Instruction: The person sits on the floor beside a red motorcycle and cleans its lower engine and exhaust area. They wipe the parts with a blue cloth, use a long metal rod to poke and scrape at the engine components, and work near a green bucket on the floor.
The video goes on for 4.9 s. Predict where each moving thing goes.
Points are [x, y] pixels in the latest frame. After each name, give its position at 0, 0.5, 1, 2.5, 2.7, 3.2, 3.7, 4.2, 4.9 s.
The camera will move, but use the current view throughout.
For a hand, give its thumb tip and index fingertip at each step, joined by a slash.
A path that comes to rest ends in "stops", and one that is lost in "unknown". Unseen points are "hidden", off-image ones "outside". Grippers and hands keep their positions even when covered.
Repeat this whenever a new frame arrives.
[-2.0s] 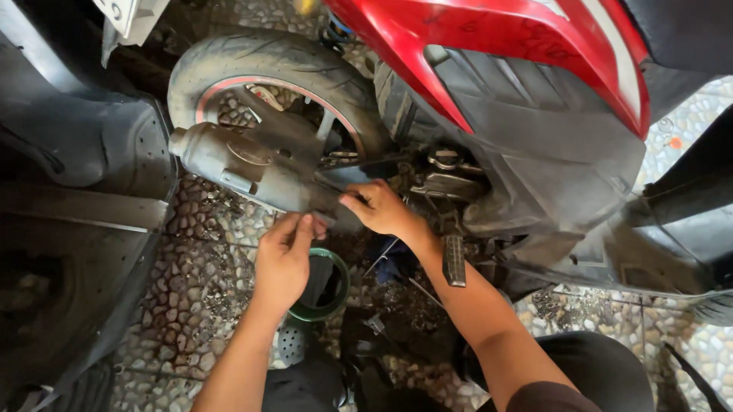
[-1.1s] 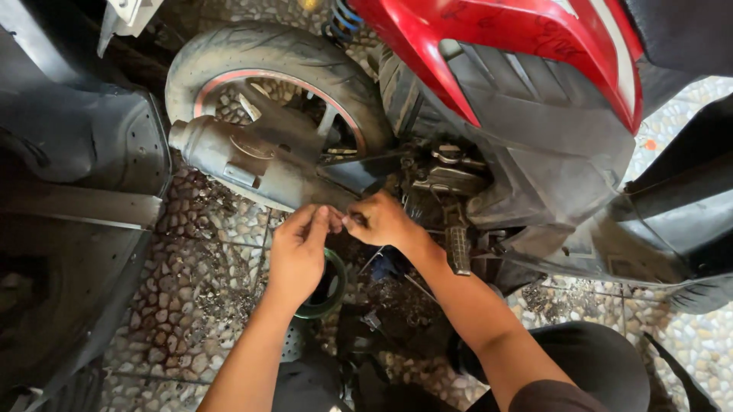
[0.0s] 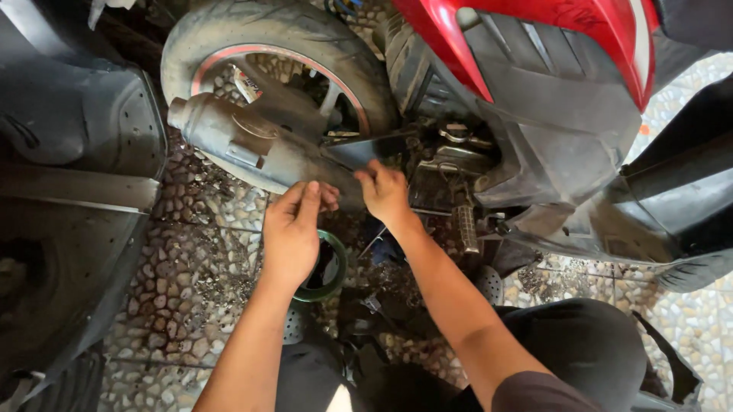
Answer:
left hand: [316, 185]/[331, 202] [317, 190]/[330, 207] [317, 189]/[331, 204] [323, 180]/[332, 190] [320, 180]/[331, 190] [346, 183]/[349, 196] [378, 194]/[372, 187] [370, 182]/[365, 185] [379, 192]/[372, 176]
right hand: [364, 170]/[367, 172] [363, 172]/[365, 170] [361, 177]/[365, 176] [368, 179]/[368, 180] [340, 242]/[351, 236] [444, 303]/[447, 292] [463, 314]/[455, 306] [474, 318]/[463, 309] [473, 315]/[460, 305]

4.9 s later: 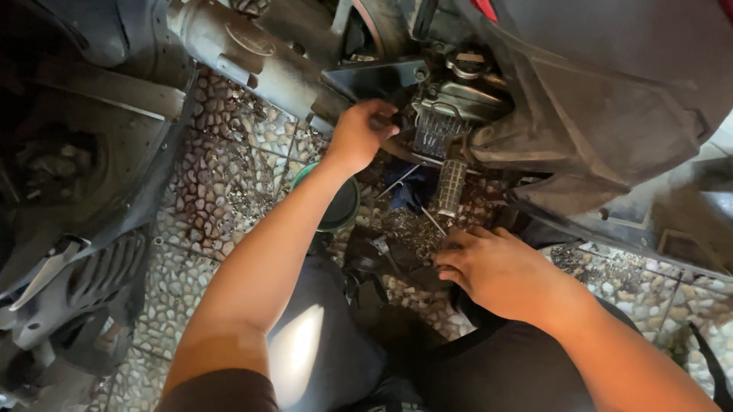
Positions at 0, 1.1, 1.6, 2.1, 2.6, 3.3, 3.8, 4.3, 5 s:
left hand: [396, 132]/[393, 113] [386, 108]/[393, 113] [396, 109]/[397, 113] [398, 107]/[397, 105] [410, 133]/[404, 97] [407, 139]/[396, 100] [413, 175]/[415, 147] [412, 168]/[404, 130] [362, 182]/[348, 143]
right hand: [444, 278]/[437, 265] [446, 279]/[441, 265] [444, 277]/[441, 263] [442, 278]/[438, 265] [440, 276]/[438, 265] [440, 272]/[438, 262] [438, 266]/[436, 256] [425, 268]/[423, 262] [430, 296]/[420, 278]

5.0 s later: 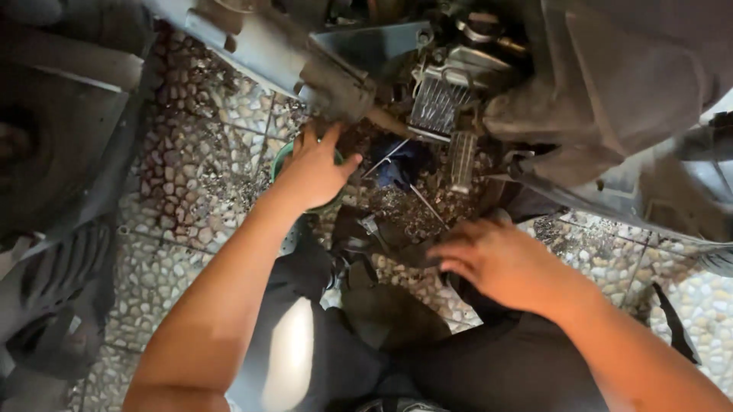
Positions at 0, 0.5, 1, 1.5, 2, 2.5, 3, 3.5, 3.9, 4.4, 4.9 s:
left hand: [360, 159]/[341, 118] [359, 171]/[342, 135] [350, 172]/[335, 134] [347, 180]/[338, 140] [346, 182]/[340, 145] [348, 184]/[343, 146] stops
right hand: [441, 272]/[428, 255] [446, 237]/[446, 228] [463, 217]/[455, 207] [481, 184]/[475, 185] [464, 195]/[462, 194] [498, 158]/[488, 160] [512, 139]/[497, 142] [514, 132]/[496, 134] [516, 132]/[497, 132] [509, 134]/[492, 140] [510, 151]/[496, 155]

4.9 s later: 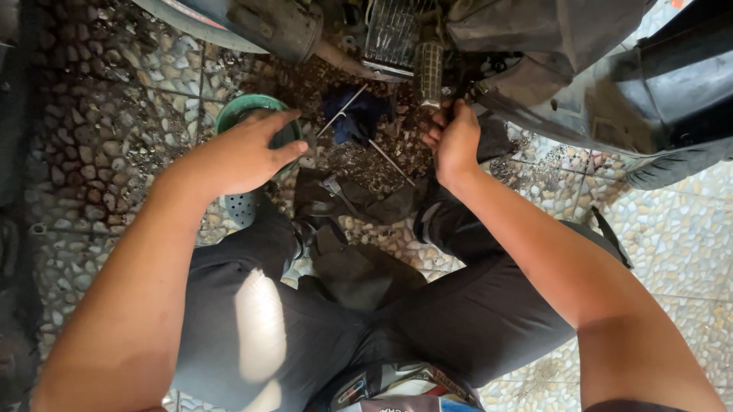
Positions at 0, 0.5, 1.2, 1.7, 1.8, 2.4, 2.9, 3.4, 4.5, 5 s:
left hand: [305, 147]/[298, 108] [307, 149]/[299, 110] [292, 158]/[281, 118] [280, 185]/[265, 145] [278, 189]/[263, 147] [265, 205]/[247, 164] [247, 212]/[219, 177] [340, 224]/[338, 215] [338, 201]/[334, 196] [333, 204]/[330, 200]
right hand: [461, 100]/[448, 106] [456, 95]/[443, 102] [381, 185]/[383, 178] [404, 199]/[418, 191] [405, 214]/[419, 207] [366, 245]/[375, 236] [360, 230]/[363, 219] [351, 223]/[355, 214] [356, 208]/[357, 203] [363, 220]/[364, 214]

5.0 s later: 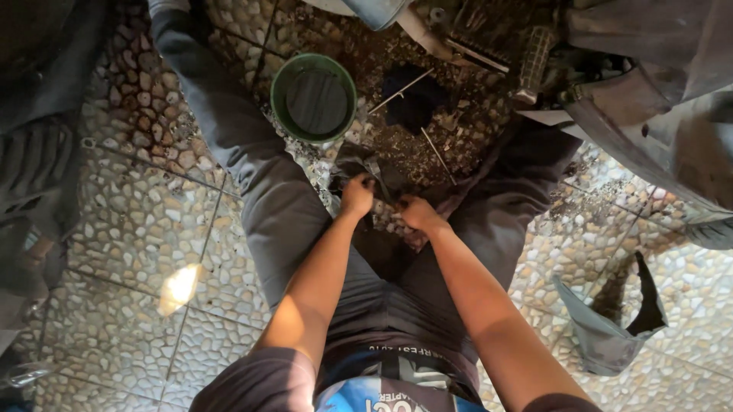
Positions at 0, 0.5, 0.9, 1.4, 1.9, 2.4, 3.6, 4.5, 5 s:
small brush with metal ferrule and dark handle: [379, 179] [379, 179] [395, 195] [391, 194] [476, 67] [481, 55] [503, 50] [500, 58] [503, 88]
left hand: [374, 182]/[371, 178] [371, 198]/[355, 177] [377, 212]/[367, 198] [378, 222]/[378, 214] [382, 224]/[379, 218] [382, 222]/[377, 214] [380, 224]/[377, 217] [413, 128]/[411, 122] unknown
right hand: [396, 207]/[397, 202] [392, 199]/[399, 197] [401, 201]/[404, 197] [397, 201]/[395, 198] [464, 115]/[450, 111] [474, 90]/[454, 96] [492, 88]/[473, 106] [491, 93]/[473, 108] [503, 106]/[489, 109]

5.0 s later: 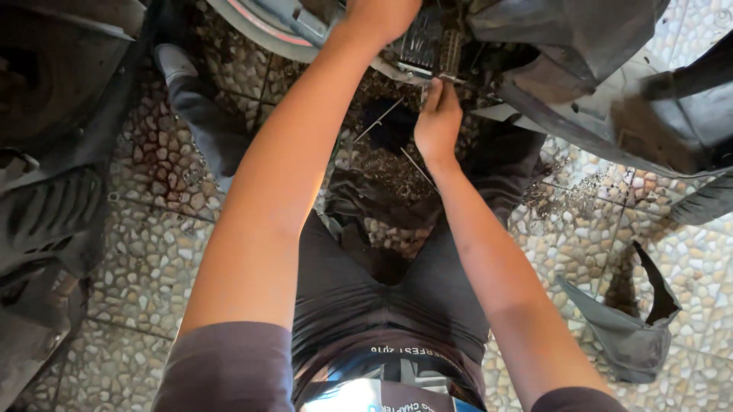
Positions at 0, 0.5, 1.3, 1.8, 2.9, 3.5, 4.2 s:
small brush with metal ferrule and dark handle: [436, 66] [435, 52] [469, 70] [419, 104] [432, 107] [453, 98] [452, 97]
right hand: [439, 80]/[431, 87] [446, 78]/[443, 79] [468, 95]/[456, 99] [424, 124]/[425, 125] [439, 134]/[441, 132] [465, 126]/[468, 120] [464, 123]/[469, 119]

